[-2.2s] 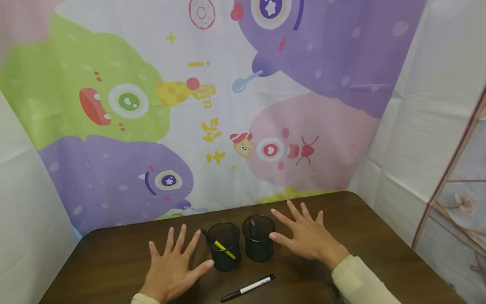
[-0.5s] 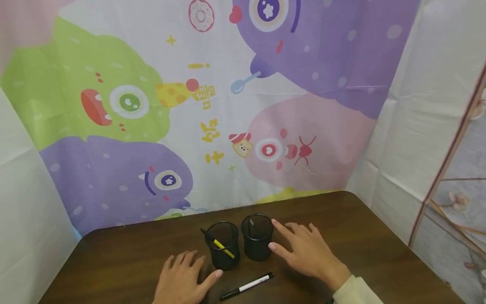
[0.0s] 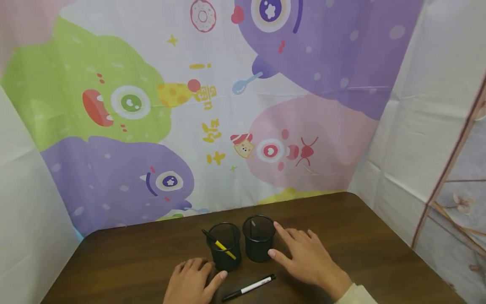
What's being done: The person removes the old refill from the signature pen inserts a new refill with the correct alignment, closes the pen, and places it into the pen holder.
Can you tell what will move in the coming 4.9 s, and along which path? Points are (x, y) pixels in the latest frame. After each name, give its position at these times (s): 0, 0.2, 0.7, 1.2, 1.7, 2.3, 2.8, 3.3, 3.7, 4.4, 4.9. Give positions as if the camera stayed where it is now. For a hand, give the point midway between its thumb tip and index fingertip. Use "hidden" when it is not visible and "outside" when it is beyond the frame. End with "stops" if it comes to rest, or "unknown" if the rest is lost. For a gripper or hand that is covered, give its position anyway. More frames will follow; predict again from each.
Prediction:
left hand: (220, 265) (224, 267) (228, 266) (231, 267) (236, 276) (240, 279) (238, 287) (240, 287) (240, 284) (241, 278) (242, 278)
right hand: (269, 232) (270, 235) (269, 244) (265, 258) (262, 262) (262, 263) (261, 264) (262, 266) (262, 267) stops

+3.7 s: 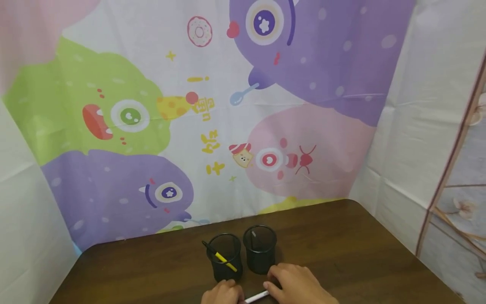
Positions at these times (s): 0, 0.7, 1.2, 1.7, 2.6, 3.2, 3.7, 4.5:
black and white signature pen: (252, 299) (251, 293) (251, 292) (251, 291) (252, 286) stops
left hand: (241, 297) (242, 291) (243, 290) (243, 288) (241, 285) stops

